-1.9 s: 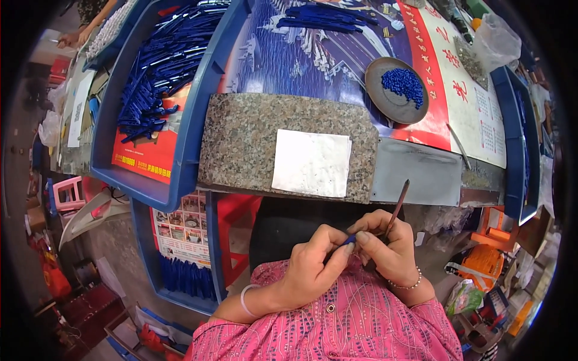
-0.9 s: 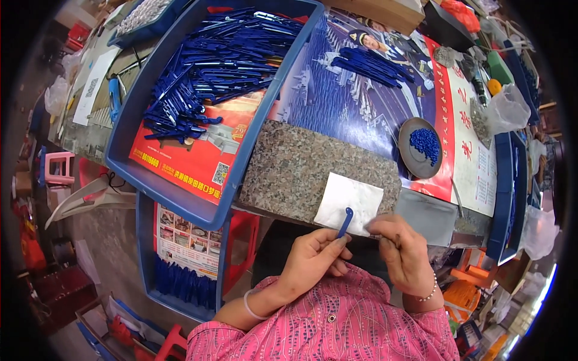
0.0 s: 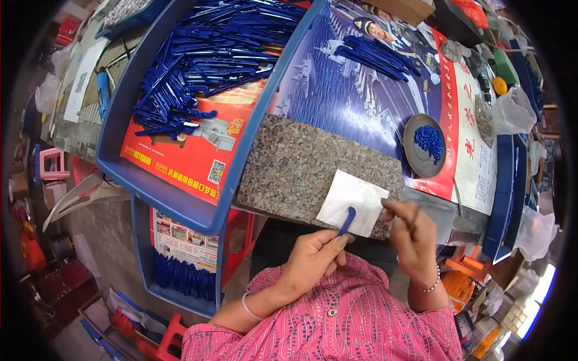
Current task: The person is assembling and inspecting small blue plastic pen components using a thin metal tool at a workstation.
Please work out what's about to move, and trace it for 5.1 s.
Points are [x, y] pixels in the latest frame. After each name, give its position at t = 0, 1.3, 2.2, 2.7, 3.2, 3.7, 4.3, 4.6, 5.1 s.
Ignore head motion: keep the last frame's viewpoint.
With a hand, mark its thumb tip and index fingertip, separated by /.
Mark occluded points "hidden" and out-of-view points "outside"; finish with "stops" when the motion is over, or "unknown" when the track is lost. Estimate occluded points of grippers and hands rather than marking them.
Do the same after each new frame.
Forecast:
blue plastic stick with hooked end: [343, 230] [345, 281] [346, 302] [378, 292] [398, 269] [377, 273] [352, 286] [350, 284] [358, 291]
thin pointed metal tool: [411, 224] [386, 255] [390, 267] [423, 252] [432, 249] [415, 254] [390, 268] [387, 266] [392, 269]
left hand: [342, 238]/[352, 242] [342, 274]/[356, 283] [350, 285]/[360, 290] [382, 268]/[391, 278] [394, 272]/[401, 263] [376, 278]/[382, 265] [355, 283]/[352, 283] [352, 283]/[353, 280] [366, 282]/[367, 278]
right hand: [396, 225]/[384, 211] [371, 259]/[354, 256] [376, 271]/[360, 267] [412, 259]/[396, 252] [419, 254]/[409, 245] [401, 258]/[391, 249] [368, 277]/[361, 272] [369, 272]/[361, 268] [379, 273]/[370, 269]

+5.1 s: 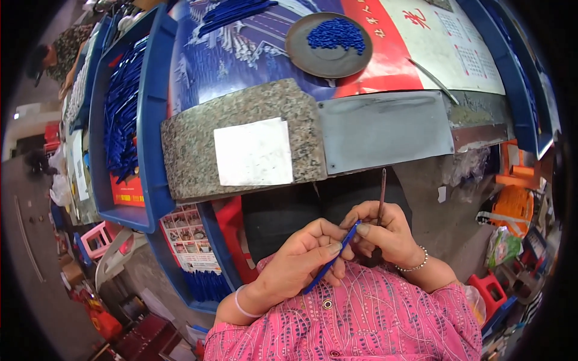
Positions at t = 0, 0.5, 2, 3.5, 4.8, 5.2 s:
blue plastic stick with hooked end: [334, 256] [356, 240] [336, 249] [333, 247] [329, 239] [324, 241]
thin pointed metal tool: [379, 216] [392, 215] [377, 212] [372, 214] [368, 213] [358, 214]
left hand: [338, 243]/[343, 238] [358, 244]/[357, 232] [339, 242]/[342, 231] [336, 243]/[342, 236] [332, 242]/[334, 232] [324, 243]/[327, 235]
right hand: [360, 226]/[347, 224] [374, 223]/[359, 212] [357, 223]/[343, 213] [349, 223]/[343, 222] [350, 215]/[339, 217] [339, 216]/[330, 219]

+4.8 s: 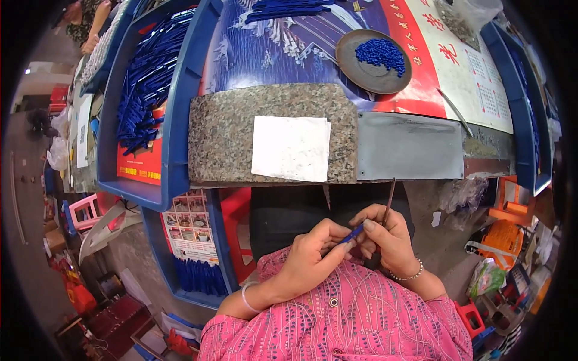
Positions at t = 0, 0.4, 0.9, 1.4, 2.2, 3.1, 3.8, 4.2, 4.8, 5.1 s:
blue plastic stick with hooked end: [343, 242] [339, 243] [323, 254] [320, 249] [302, 228] [357, 228] [375, 215] [368, 216] [358, 223] [361, 221]
thin pointed metal tool: [384, 221] [374, 221] [371, 222] [373, 222] [359, 236] [395, 214] [397, 211] [395, 210] [389, 213] [390, 213]
left hand: [346, 245]/[348, 236] [339, 245]/[342, 238] [331, 238]/[340, 239] [322, 230]/[340, 233] [315, 234]/[325, 227] [334, 247]/[333, 225] [344, 250]/[342, 241] [345, 249]/[340, 241] [348, 253]/[338, 245] [351, 254]/[343, 245]
right hand: [367, 221]/[356, 222] [357, 220]/[347, 223] [353, 223]/[344, 223] [353, 221]/[348, 224] [339, 244]/[336, 243] [376, 222]/[372, 213] [394, 206]/[364, 205] [390, 206]/[359, 203] [372, 216]/[357, 205] [369, 217]/[356, 207]

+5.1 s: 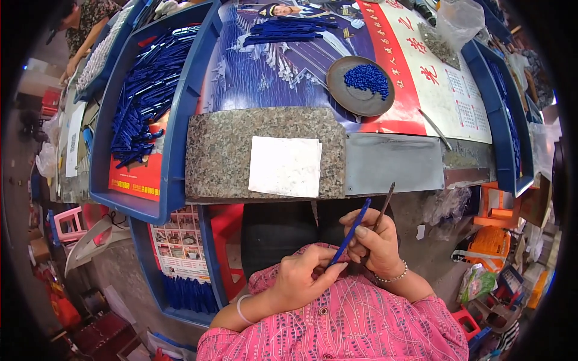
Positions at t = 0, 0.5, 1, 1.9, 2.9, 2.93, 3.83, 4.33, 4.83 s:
blue plastic stick with hooked end: [350, 233] [349, 235] [348, 236] [338, 251] [336, 251] [336, 251] [337, 253] [337, 254] [332, 260]
thin pointed metal tool: [377, 224] [374, 226] [373, 225] [366, 231] [361, 232] [361, 232] [364, 227] [368, 224] [363, 226]
left hand: [342, 264]/[334, 256] [345, 268]/[335, 259] [345, 269]/[333, 258] [330, 261]/[343, 265] [333, 262]/[342, 264] [333, 263]/[342, 264] [332, 258]/[343, 263] [339, 259]/[344, 259] [336, 254]/[342, 259]
right hand: [358, 228]/[345, 220] [356, 231]/[342, 223] [357, 231]/[340, 224] [343, 240]/[334, 235] [340, 239]/[331, 239] [340, 238]/[331, 240] [348, 225]/[337, 235] [352, 221]/[342, 220] [345, 228]/[335, 228]

